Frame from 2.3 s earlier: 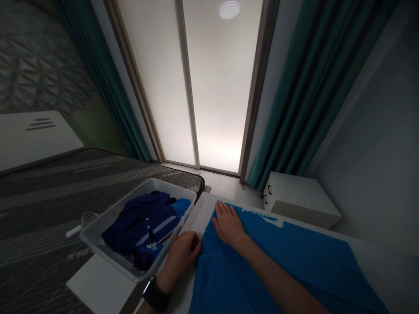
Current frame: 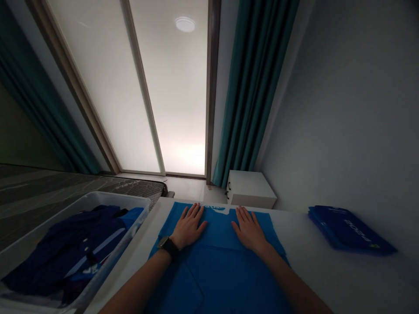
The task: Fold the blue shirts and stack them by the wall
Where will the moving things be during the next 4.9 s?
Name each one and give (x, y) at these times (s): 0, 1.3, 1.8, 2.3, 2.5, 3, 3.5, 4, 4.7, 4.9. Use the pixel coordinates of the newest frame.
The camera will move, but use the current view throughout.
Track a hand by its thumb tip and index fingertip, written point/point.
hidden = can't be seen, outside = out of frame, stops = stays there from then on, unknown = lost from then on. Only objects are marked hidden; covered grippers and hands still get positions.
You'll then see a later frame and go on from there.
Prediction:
light blue T-shirt with white print: (217, 269) (213, 259) (213, 258) (213, 257) (212, 258) (214, 258) (216, 258) (220, 260) (220, 261) (220, 268)
left hand: (207, 223)/(205, 208) (271, 244)/(270, 231) (271, 244)/(270, 231) (270, 243)/(270, 232) (271, 244)/(270, 232) (271, 244)/(271, 232) (269, 244)/(270, 232) (272, 237)/(273, 226) (274, 233)/(271, 218) (269, 233)/(266, 218)
right hand: (232, 221)/(237, 209) (268, 212)/(265, 215) (268, 219)/(270, 230) (267, 213)/(268, 219) (267, 212)/(266, 217) (272, 215)/(271, 215) (280, 242)/(277, 238) (284, 242)/(278, 240) stops

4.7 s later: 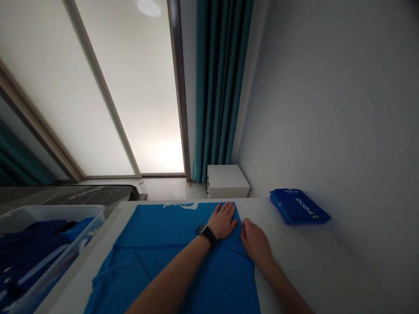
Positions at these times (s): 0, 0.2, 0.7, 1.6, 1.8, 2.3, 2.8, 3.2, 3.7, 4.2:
light blue T-shirt with white print: (178, 259) (177, 266) stops
left hand: (238, 220)/(236, 206) (233, 222)/(231, 207) (188, 223)/(189, 208) (154, 219)/(152, 207) (155, 217)/(153, 205) (157, 214)/(154, 202) (156, 214)/(154, 203) (186, 260)/(185, 263) (194, 282)/(193, 283) (184, 275)/(189, 268)
right hand: (246, 228)/(242, 230) (246, 228)/(242, 229) (214, 220)/(214, 208) (214, 216)/(221, 203) (214, 214)/(220, 202) (214, 212)/(219, 200) (206, 214)/(212, 204) (215, 215)/(216, 207) (214, 221)/(216, 211) (213, 221)/(215, 212)

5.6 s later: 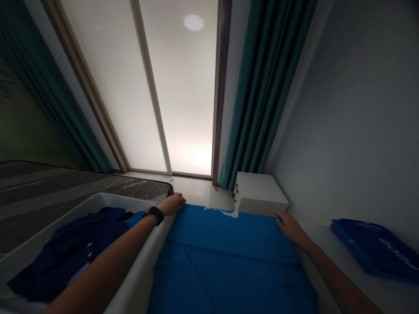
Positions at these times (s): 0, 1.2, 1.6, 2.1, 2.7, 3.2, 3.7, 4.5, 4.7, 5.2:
light blue T-shirt with white print: (229, 269) (228, 271) (230, 271) (232, 292) outside outside outside outside outside outside
left hand: (183, 205)/(186, 205) (181, 201)/(181, 200) (179, 198)/(177, 198) (173, 206)/(171, 205) (153, 268)/(155, 267) (158, 271)/(160, 262) (157, 272)/(159, 257) (156, 272)/(158, 258) (156, 272)/(158, 258) (151, 272)/(156, 259)
right hand: (276, 218)/(271, 213) (284, 217)/(281, 215) (291, 213)/(285, 212) (305, 226)/(297, 224) (326, 292)/(314, 286) (317, 300)/(311, 282) (321, 307)/(311, 281) (321, 309)/(309, 282) (320, 307)/(310, 285) (290, 308)/(279, 293)

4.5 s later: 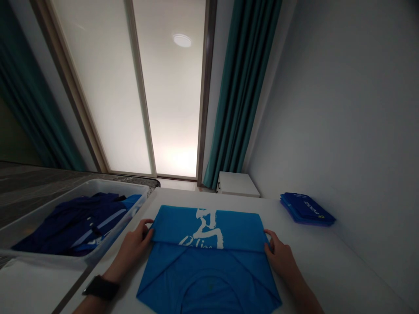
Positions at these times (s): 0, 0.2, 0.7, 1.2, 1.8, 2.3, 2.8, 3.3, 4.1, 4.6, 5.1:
light blue T-shirt with white print: (209, 256) (209, 256) (206, 257) (203, 257) (201, 255) (200, 254) (202, 247) (202, 250) (203, 251) stops
left hand: (154, 228)/(154, 223) (154, 228)/(154, 223) (150, 228)/(152, 224) (148, 231)/(152, 229) (151, 229)/(152, 228) (154, 217)/(158, 214) (163, 210)/(168, 206) (161, 209)/(165, 207) (164, 208)/(164, 210) (163, 206)/(163, 205) (162, 210)/(165, 207)
right hand: (266, 242)/(262, 232) (265, 241)/(263, 233) (246, 239)/(241, 236) (176, 241)/(170, 241) (156, 236)/(156, 232) (176, 205)/(175, 209) (179, 198)/(179, 202) (159, 235)/(156, 237) (156, 242)/(152, 244) (165, 251)/(160, 237) (162, 257)/(157, 240)

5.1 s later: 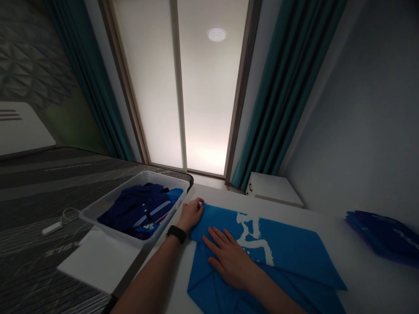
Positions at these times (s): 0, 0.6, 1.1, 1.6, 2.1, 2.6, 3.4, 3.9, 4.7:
light blue T-shirt with white print: (255, 266) (255, 265) (255, 265) (255, 265) (255, 265) (252, 263) (255, 264) (251, 265) (241, 258)
left hand: (201, 206)/(204, 203) (229, 229)/(227, 213) (228, 229)/(226, 212) (221, 225)/(221, 210) (290, 266)/(292, 256) (323, 285)/(322, 278) (310, 225)/(303, 227) (308, 216)/(303, 219) (328, 284)/(325, 281)
right hand: (208, 257)/(202, 237) (244, 232)/(246, 217) (250, 234)/(250, 220) (280, 248)/(274, 233) (320, 260)/(311, 256) (338, 290)/(324, 275) (328, 258)/(316, 248) (308, 243)/(301, 233) (305, 228)/(301, 232)

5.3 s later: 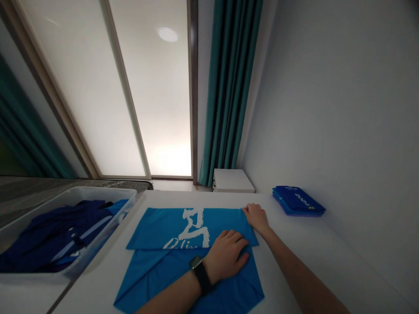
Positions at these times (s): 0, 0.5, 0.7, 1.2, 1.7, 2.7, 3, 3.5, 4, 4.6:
light blue T-shirt with white print: (190, 253) (198, 255) (198, 255) (205, 248) (203, 241) (201, 236) stops
left hand: (247, 255)/(248, 245) (194, 228)/(196, 213) (193, 226)/(193, 212) (193, 222)/(195, 210) (195, 215)/(196, 205) (176, 204)/(176, 197) (177, 204)/(177, 196) (177, 204)/(177, 197) (197, 230)/(199, 214) (178, 269)/(182, 240)
right hand: (245, 208)/(245, 212) (214, 219)/(214, 209) (218, 222)/(221, 210) (227, 219)/(231, 207) (226, 212)/(230, 201) (227, 211)/(231, 201) (227, 211)/(231, 201) (226, 209)/(230, 199) (215, 226)/(215, 212) (221, 273)/(225, 246)

